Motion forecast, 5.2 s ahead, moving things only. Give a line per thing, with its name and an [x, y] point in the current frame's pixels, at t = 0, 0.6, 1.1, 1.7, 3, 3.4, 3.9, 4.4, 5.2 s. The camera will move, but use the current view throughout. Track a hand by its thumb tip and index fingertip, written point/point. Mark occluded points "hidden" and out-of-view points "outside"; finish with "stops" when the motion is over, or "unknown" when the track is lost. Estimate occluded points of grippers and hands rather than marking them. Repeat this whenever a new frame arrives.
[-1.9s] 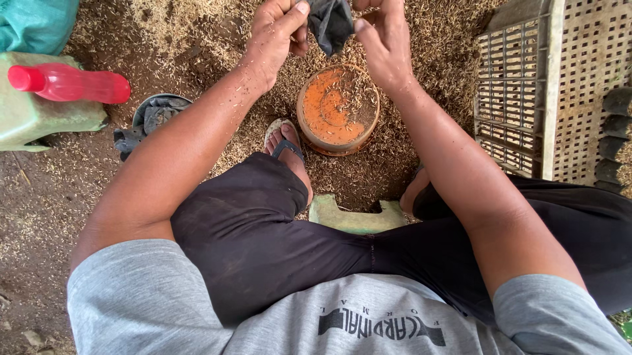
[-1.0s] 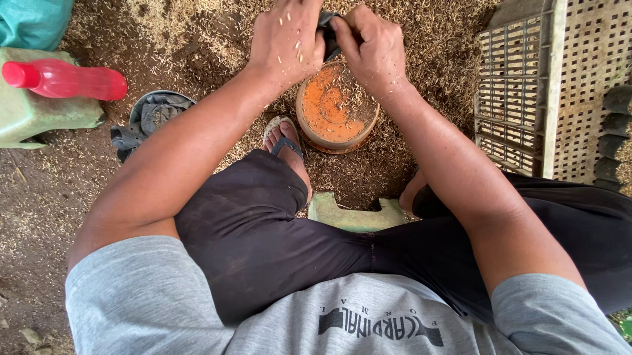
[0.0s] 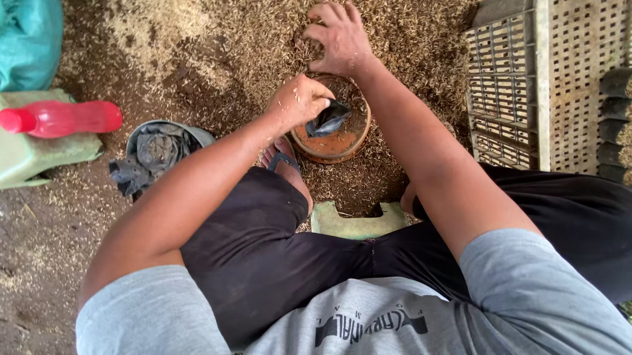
black plastic seedling bag: [328, 118] [344, 93] [343, 97] [335, 91] [333, 92] [334, 95] [327, 88] [330, 93] [329, 98]
left hand: [327, 104]/[333, 99] [341, 75]/[345, 70] [323, 80]/[327, 77] [322, 85]/[318, 76] [326, 82]/[306, 91] [321, 82]/[308, 89] [310, 93]/[301, 83] [322, 95]/[308, 97] [315, 88]/[302, 99]
right hand: [315, 67]/[307, 33] [384, 26]/[382, 27] [381, 29]/[358, 19] [349, 91]/[347, 57] [334, 48]/[349, 4] [384, 10]/[374, 16] [341, 86]/[340, 48] [342, 81]/[335, 71] [305, 126]/[311, 121]

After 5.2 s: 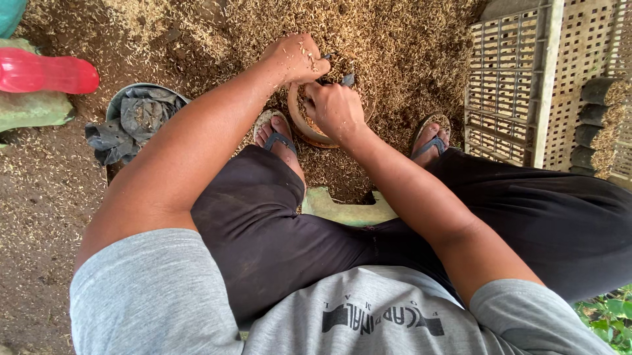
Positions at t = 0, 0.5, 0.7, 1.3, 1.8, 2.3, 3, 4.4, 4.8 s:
left hand: [322, 64]/[307, 74] [322, 67]/[322, 66] [331, 55]/[317, 67] [329, 48]/[322, 65] [335, 75]/[308, 79] [338, 67]/[319, 71] [337, 55]/[320, 70] [323, 50]/[312, 64] [341, 56]/[331, 27]
right hand: [309, 101]/[315, 98] [349, 58]/[367, 34] [355, 84]/[356, 53] [348, 66]/[350, 47] [351, 15]/[348, 2] [308, 32]/[304, 10] [376, 15]/[370, 10] [343, 80]/[361, 58] [377, 23]/[382, 39]

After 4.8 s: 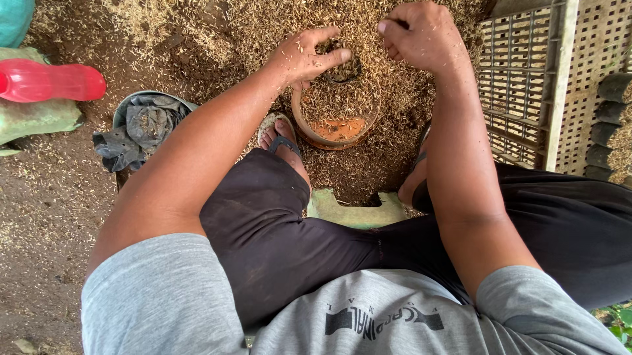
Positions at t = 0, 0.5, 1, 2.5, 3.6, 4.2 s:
left hand: [346, 55]/[335, 24] [351, 56]/[339, 48] [330, 51]/[342, 36] [350, 64]/[341, 68] [321, 65]/[316, 59] [336, 56]/[312, 82]
right hand: [384, 19]/[389, 36] [345, 31]/[377, 10] [419, 13]/[396, 11] outside [370, 81]/[342, 71] [377, 49]/[395, 44]

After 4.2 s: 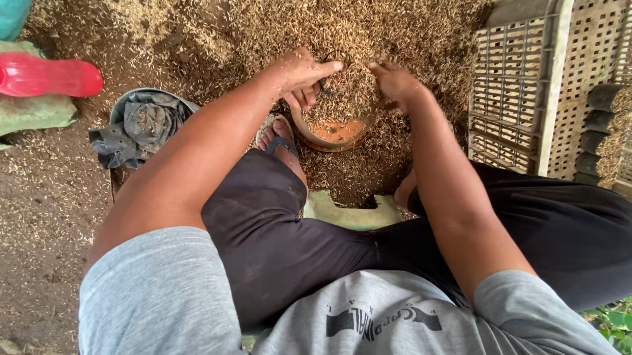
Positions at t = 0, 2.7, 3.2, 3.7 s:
black plastic seedling bag: [344, 85] hidden [586, 123] hidden
left hand: [339, 64]/[315, 89] [287, 59]/[294, 61] [298, 53]/[309, 51] [306, 63]/[291, 80]

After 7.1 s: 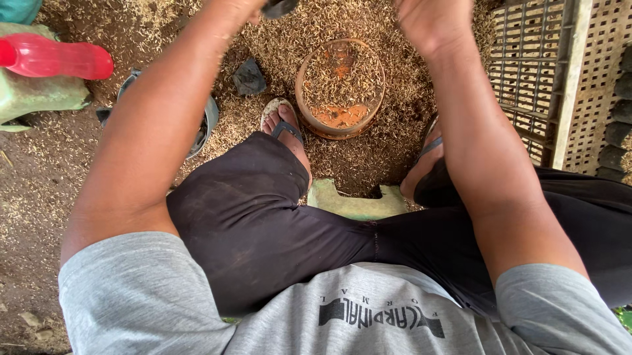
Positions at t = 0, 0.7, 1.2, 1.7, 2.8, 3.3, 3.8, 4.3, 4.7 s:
black plastic seedling bag: hidden [351, 68] [352, 55] [351, 49] [350, 56] [343, 48] [350, 51] [351, 58] [353, 44]

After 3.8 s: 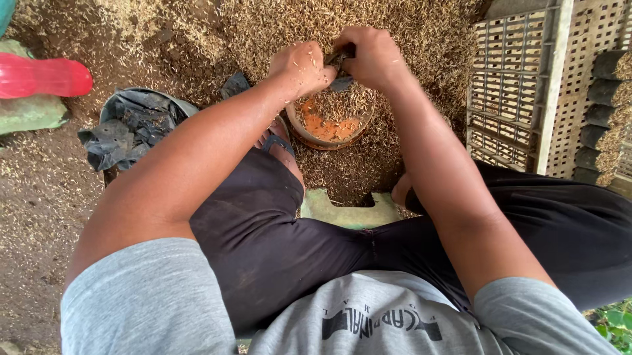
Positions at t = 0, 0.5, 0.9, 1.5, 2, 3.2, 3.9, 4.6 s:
left hand: [327, 76]/[313, 83] [339, 68]/[330, 67] [335, 50]/[323, 71] [331, 64]/[326, 74] [326, 62]/[318, 63] [337, 75]/[319, 88] [332, 71]/[316, 90] [332, 71]/[320, 81]
right hand: [345, 57]/[341, 48] [344, 24]/[376, 2] [347, 28]/outside [374, 1]/outside [362, 53]/[353, 41] outside outside/[371, 4] [370, 56]/[361, 51]

